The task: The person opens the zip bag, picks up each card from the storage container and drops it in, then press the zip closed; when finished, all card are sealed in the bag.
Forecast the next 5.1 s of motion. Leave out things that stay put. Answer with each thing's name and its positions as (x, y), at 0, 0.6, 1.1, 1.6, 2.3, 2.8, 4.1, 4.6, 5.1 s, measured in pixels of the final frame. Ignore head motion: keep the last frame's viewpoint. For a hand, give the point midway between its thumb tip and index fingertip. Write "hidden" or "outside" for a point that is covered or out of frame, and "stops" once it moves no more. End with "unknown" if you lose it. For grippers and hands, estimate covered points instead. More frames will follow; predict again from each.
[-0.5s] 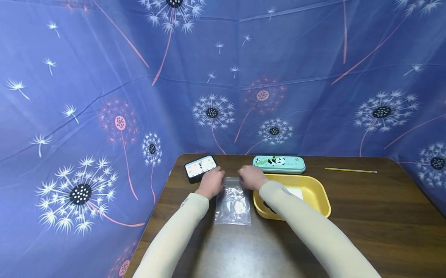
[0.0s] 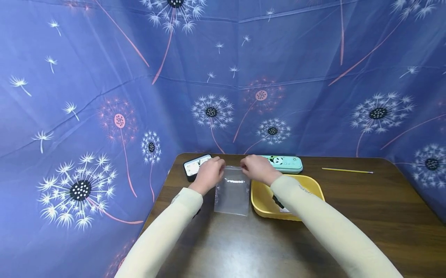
clear plastic zip bag: (232, 191) (234, 177) (232, 180) (229, 184) (231, 184) (231, 177) (234, 182) stops
left hand: (227, 169) (229, 161) (227, 166) (227, 174) (230, 171) (233, 180) (234, 183) stops
right hand: (248, 171) (249, 164) (244, 174) (239, 185) (241, 188) (241, 188) (237, 188) (238, 187) (241, 187)

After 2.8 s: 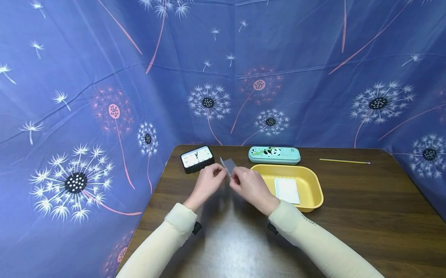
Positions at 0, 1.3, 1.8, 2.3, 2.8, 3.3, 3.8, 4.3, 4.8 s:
clear plastic zip bag: (228, 169) (230, 175) (230, 174) (229, 173) (228, 175) (229, 176) (228, 177) (229, 179) (231, 175)
left hand: (230, 173) (231, 175) (232, 177) (231, 179) (226, 180) (221, 181) (224, 169) stops
right hand: (237, 180) (234, 180) (235, 179) (238, 179) (244, 174) (248, 171) (241, 177) (241, 177) (249, 179)

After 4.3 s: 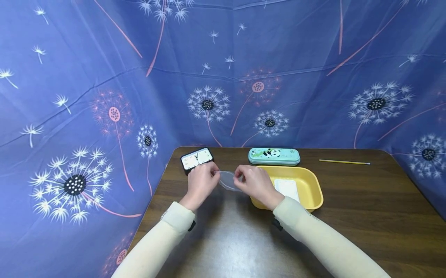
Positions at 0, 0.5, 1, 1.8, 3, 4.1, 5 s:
clear plastic zip bag: (229, 181) (231, 176) (233, 173) (233, 174) (240, 176) stops
left hand: (222, 172) (222, 170) (221, 170) (223, 172) (235, 174) (231, 173) (231, 174)
right hand: (240, 179) (249, 180) (255, 174) (252, 173) (253, 175) (284, 173) (292, 191)

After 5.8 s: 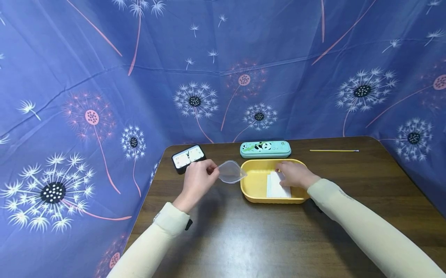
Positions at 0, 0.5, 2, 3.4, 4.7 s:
white paper card: (280, 185) (282, 182) (237, 173) (230, 176) (232, 175)
right hand: (283, 178) (288, 172) (258, 165) (238, 172) (246, 168)

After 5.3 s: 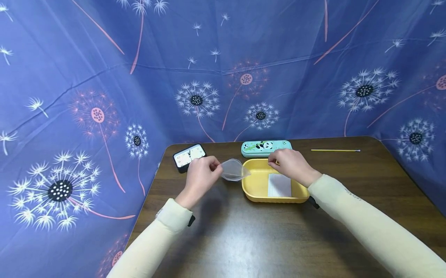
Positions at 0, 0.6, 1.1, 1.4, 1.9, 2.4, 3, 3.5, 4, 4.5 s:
white paper card: (279, 185) (279, 185) (284, 183) (285, 182) (289, 178) (293, 182) (290, 163) (272, 174) (254, 175) (247, 172)
right hand: (275, 166) (287, 184) (285, 182) (285, 178) (290, 169) (292, 173) (284, 154) (267, 160) (255, 168) (248, 171)

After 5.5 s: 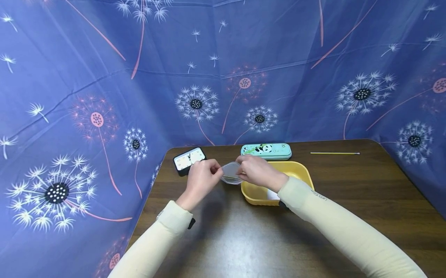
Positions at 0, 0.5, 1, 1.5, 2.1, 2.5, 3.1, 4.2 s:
white paper card: (273, 195) (273, 195) (273, 195) (273, 195) (273, 195) (273, 195) (279, 187) (281, 184)
right hand: (242, 177) (243, 174) (259, 170) (277, 171) (285, 185) (285, 187) (286, 185) (287, 175)

